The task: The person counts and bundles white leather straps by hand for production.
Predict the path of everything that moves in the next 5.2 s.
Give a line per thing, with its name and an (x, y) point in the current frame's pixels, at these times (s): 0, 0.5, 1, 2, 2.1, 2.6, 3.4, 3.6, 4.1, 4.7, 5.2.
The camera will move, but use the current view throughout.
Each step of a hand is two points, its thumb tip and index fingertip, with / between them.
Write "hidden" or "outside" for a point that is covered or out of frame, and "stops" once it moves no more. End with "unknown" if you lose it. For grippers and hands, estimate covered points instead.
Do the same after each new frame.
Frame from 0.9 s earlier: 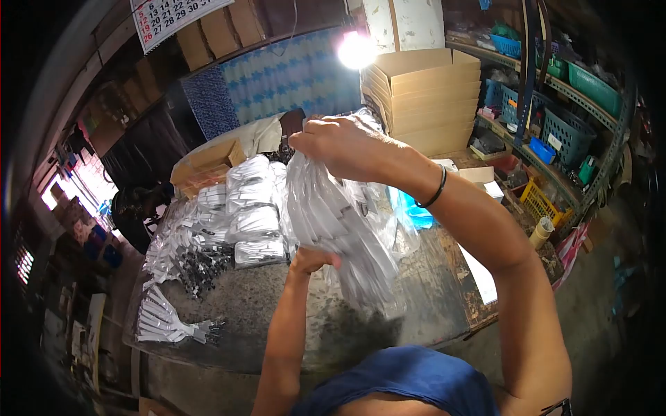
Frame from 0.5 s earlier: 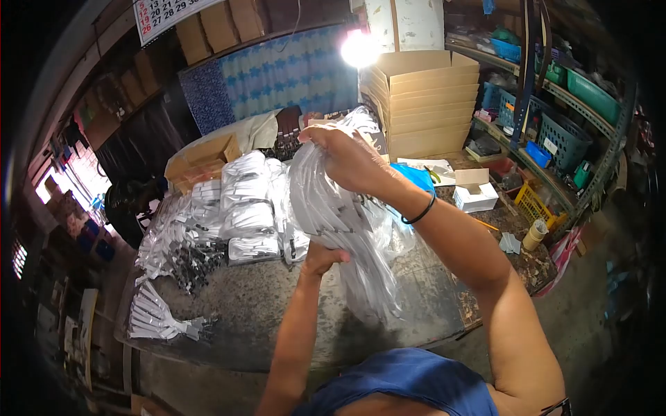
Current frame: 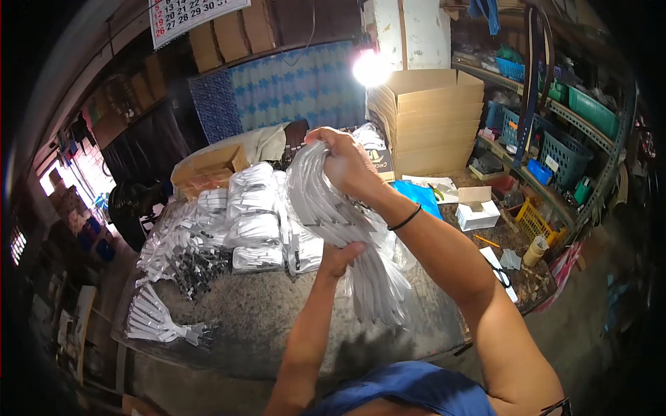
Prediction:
bundle of plastic-wrapped white straps: (338, 220) (324, 204) (322, 196) (337, 199) (333, 198) (338, 198) (333, 198) (334, 192) (418, 182) (450, 194) (390, 273)
left hand: (362, 248)/(356, 225) (354, 225)/(348, 205) (350, 215)/(344, 198) (360, 215)/(355, 195) (360, 216)/(354, 194) (361, 221)/(352, 197) (351, 220)/(347, 204) (355, 215)/(349, 200) (431, 201)/(421, 184) (469, 224)/(463, 197) (432, 259)/(428, 246)
right hand: (332, 158)/(313, 141) (301, 144)/(292, 128) (302, 151)/(294, 130) (351, 162)/(347, 165) (357, 160)/(348, 153) (368, 164)/(353, 149) (368, 155)/(358, 146) (384, 162)/(372, 152) (446, 271)/(409, 277) (494, 283)/(448, 262) (467, 267)/(442, 241)

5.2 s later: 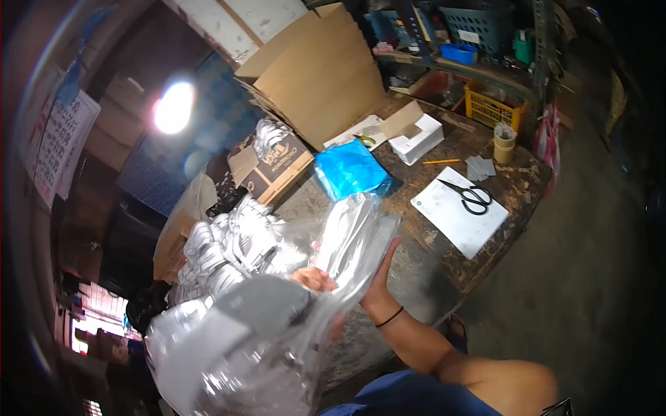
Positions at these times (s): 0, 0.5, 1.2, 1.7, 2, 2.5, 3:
bundle of plastic-wrapped white straps: (281, 317) (297, 329) (300, 275) (324, 274) (338, 292) (334, 309) (332, 313)
left hand: (304, 292)/(295, 279) (291, 344)/(290, 329) (323, 328)/(316, 311) (340, 307)/(329, 293) (349, 317)/(336, 304) (344, 323)/(341, 316) (337, 325)/(337, 319)
right hand: (399, 239)/(354, 224) (356, 245)/(312, 242) (340, 248)/(309, 252) (341, 261)/(318, 266) (346, 286)/(327, 293) (343, 300)/(331, 309) (346, 302)/(351, 305)

